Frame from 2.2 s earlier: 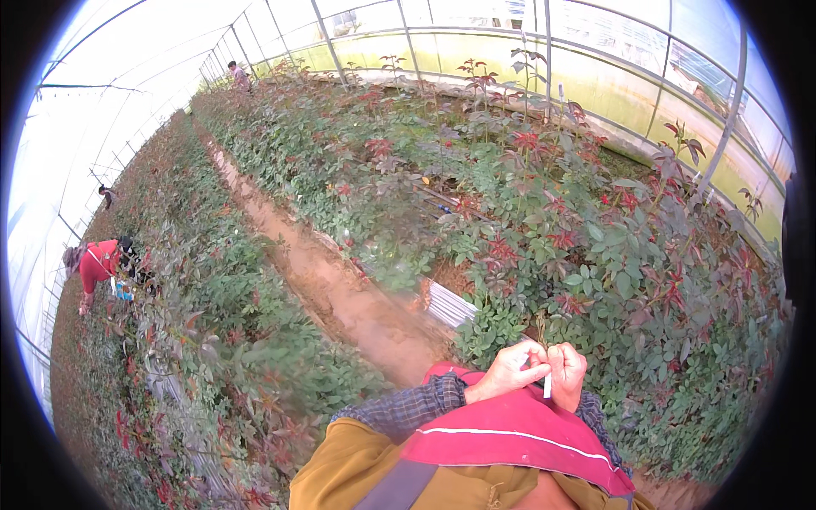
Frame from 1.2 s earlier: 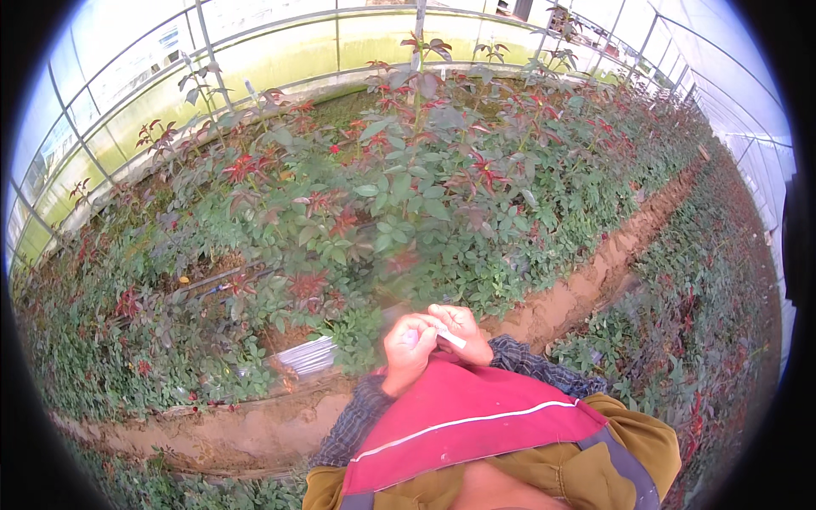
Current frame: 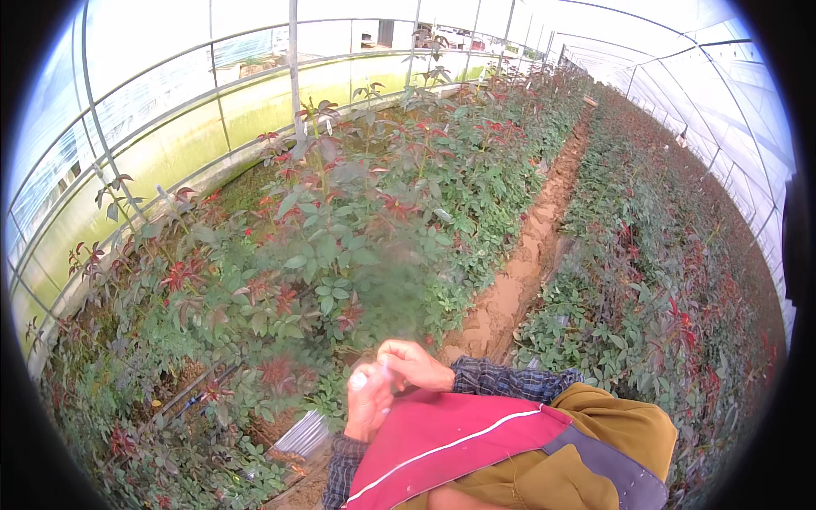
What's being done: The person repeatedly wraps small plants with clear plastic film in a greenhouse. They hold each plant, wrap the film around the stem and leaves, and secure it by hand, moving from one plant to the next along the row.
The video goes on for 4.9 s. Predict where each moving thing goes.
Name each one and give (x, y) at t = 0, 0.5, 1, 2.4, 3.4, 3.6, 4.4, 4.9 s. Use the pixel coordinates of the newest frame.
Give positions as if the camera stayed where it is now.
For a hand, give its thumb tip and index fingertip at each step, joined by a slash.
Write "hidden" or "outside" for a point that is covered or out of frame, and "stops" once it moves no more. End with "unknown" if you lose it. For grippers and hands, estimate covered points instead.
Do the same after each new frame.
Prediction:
white mesh bud sleeve: (384, 370) (316, 259) (323, 158) hidden (315, 149) (319, 146) (304, 113) (312, 110)
bunch of white mesh sleeves: (358, 380) hidden hidden (329, 126) (290, 197) (295, 200) hidden hidden
left hand: (379, 372)/(376, 375) (298, 251)/(290, 238) (325, 133)/(328, 129) (342, 116)/(335, 117) (308, 151)/(305, 144) (309, 153)/(309, 154) (287, 112)/(292, 116) (295, 113)/(303, 110)
right hand: (382, 357)/(383, 365) (315, 132)/(308, 109) (323, 136)/(317, 131) (344, 111)/(347, 103) (319, 129)/(320, 133) (328, 126)/(331, 131) (308, 91)/(308, 101) (318, 97)/(305, 105)

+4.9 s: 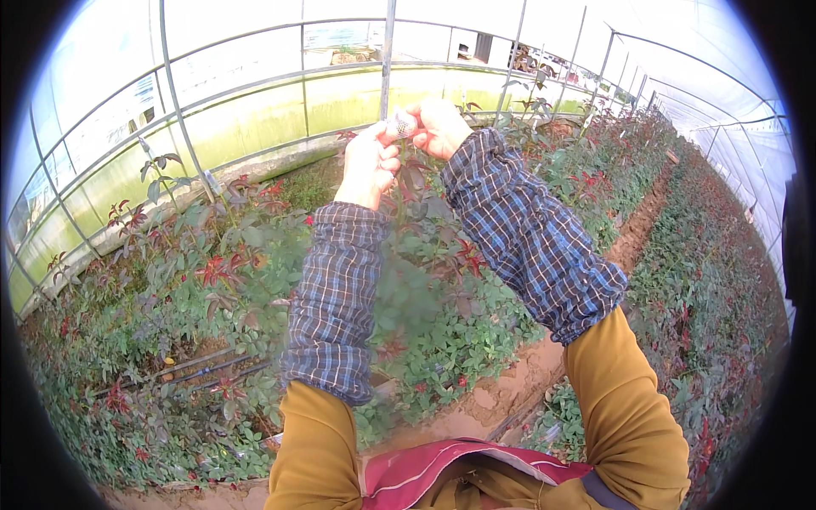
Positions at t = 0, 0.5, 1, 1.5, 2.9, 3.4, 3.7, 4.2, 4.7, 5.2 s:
bunch of white mesh sleeves: hidden hidden hidden hidden hidden (330, 476) (331, 491) outside outside (155, 506)
left hand: (382, 123)/(392, 121) (393, 130)/(396, 133) (403, 134)/(408, 134) (406, 144)/(407, 143) (316, 448)/(318, 433) (338, 465)/(342, 464) (337, 478)/(349, 481) (246, 506)/(244, 501) outside (158, 502)/(157, 502)
right hand: (412, 109)/(395, 116) (414, 122)/(411, 128) (416, 142)/(406, 131) (413, 145)/(406, 145) (330, 454)/(321, 446) (335, 459)/(330, 459) (335, 467)/(345, 468) (240, 496)/(260, 504) (167, 501)/outside (161, 501)/(165, 504)

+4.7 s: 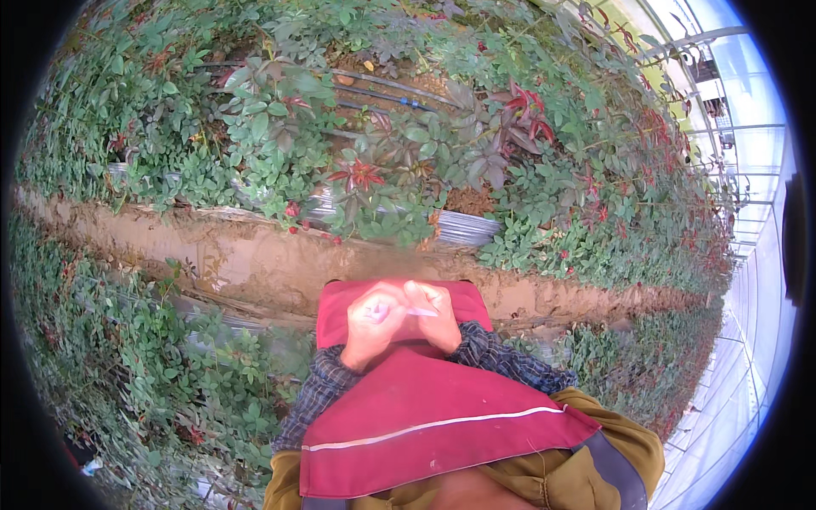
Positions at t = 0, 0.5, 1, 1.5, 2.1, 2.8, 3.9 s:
white mesh bud sleeve: (422, 311) (386, 303) hidden hidden (491, 266) (534, 162) (536, 60)
bunch of white mesh sleeves: (377, 310) (353, 291) (386, 257) (445, 250) (468, 245) (512, 139) hidden
left hand: (403, 306)/(399, 312) (378, 283)/(373, 284) (410, 258)/(406, 255) (461, 262)/(460, 254) (481, 260)/(483, 250) (537, 154)/(507, 149) (527, 47)/(529, 52)
right hand: (411, 284)/(406, 308) (388, 283)/(379, 285) (417, 264)/(411, 243) (470, 264)/(469, 254) (506, 255)/(497, 264) (540, 151)/(539, 163) (554, 43)/(537, 48)

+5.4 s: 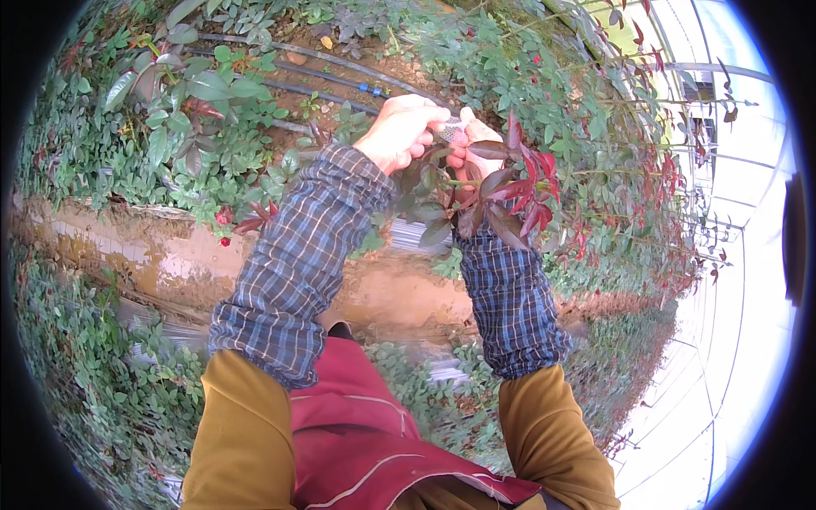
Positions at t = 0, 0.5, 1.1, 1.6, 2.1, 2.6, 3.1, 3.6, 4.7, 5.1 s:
white mesh bud sleeve: (450, 131) (443, 127) (456, 128) (467, 129) hidden hidden hidden hidden hidden hidden
bunch of white mesh sleeves: hidden hidden (428, 149) (428, 152) (424, 154) (342, 181) (241, 222) (152, 270) hidden hidden
left hand: (446, 110)/(437, 116) (431, 118)/(430, 114) (445, 153)/(446, 146) (446, 159)/(447, 151) (440, 158)/(442, 150) (333, 246)/(352, 237) (300, 318)/(310, 285) (165, 266)/(169, 256) unknown
right hand: (468, 113)/(458, 129) (457, 118)/(451, 120) (468, 135)/(464, 128) (449, 144)/(452, 127) (440, 155)/(446, 141) (480, 194)/(487, 190) (320, 330)/(317, 324) (153, 252)/(154, 247) unknown

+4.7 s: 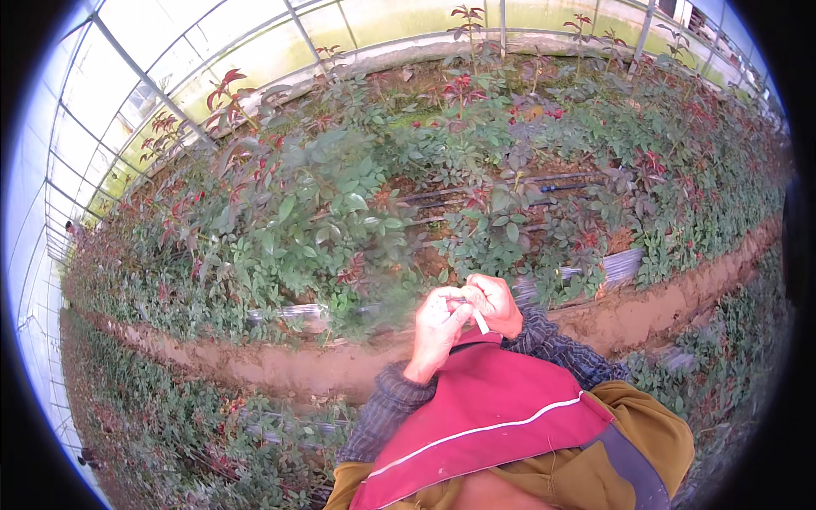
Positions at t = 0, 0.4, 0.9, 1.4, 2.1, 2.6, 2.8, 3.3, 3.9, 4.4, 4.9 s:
white mesh bud sleeve: (481, 321) (489, 323) (499, 324) (497, 328) (495, 334) (490, 328) (491, 325) (510, 320) (504, 294) (505, 280) (537, 237)
bunch of white mesh sleeves: (453, 303) (461, 309) (470, 315) (466, 314) (458, 317) (457, 312) (458, 308) (469, 313) (463, 296) hidden hidden
left hand: (467, 308)/(461, 296) (498, 306)/(488, 288) (496, 322)/(491, 301) (493, 317)/(485, 293) (480, 315)/(481, 313) (479, 310)/(478, 310) (478, 308)/(479, 304) (495, 310)/(494, 311) (486, 288)/(487, 294) (490, 259)/(489, 267) (530, 235)/(526, 235)
right hand: (464, 290)/(471, 299) (503, 297)/(498, 294) (498, 300)/(502, 310) (494, 304)/(497, 306) (491, 307)/(487, 322) (491, 310)/(488, 306) (495, 304)/(493, 308) (500, 294)/(497, 306) (500, 273)/(499, 295) (515, 253)/(508, 268) (543, 208)/(539, 225)

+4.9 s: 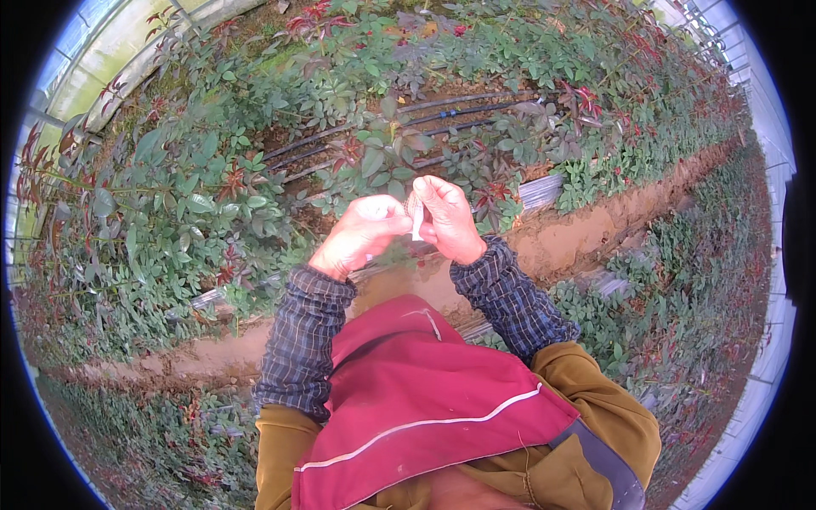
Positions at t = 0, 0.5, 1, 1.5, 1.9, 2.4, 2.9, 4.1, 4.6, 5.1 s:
white mesh bud sleeve: (417, 221) (399, 144) (390, 113) (371, 110) (375, 118) (374, 115) (384, 125) (377, 139) (359, 141) (359, 141)
left hand: (406, 219)/(401, 216) (398, 142)/(396, 149) (396, 102)/(393, 111) (379, 102)/(376, 112) (383, 111)/(384, 120) (391, 113)/(393, 117) (412, 138)/(413, 126) (414, 139)/(414, 136) (352, 166)/(359, 155) (249, 264)/(239, 245)
right hand: (422, 180)/(419, 202) (424, 141)/(428, 145) (421, 108)/(420, 113) (401, 104)/(402, 110) (403, 111)/(403, 117) (410, 124)/(409, 105) (423, 112)/(421, 110) (414, 130)/(416, 123) (399, 137)/(406, 118) (303, 420)/(285, 428)

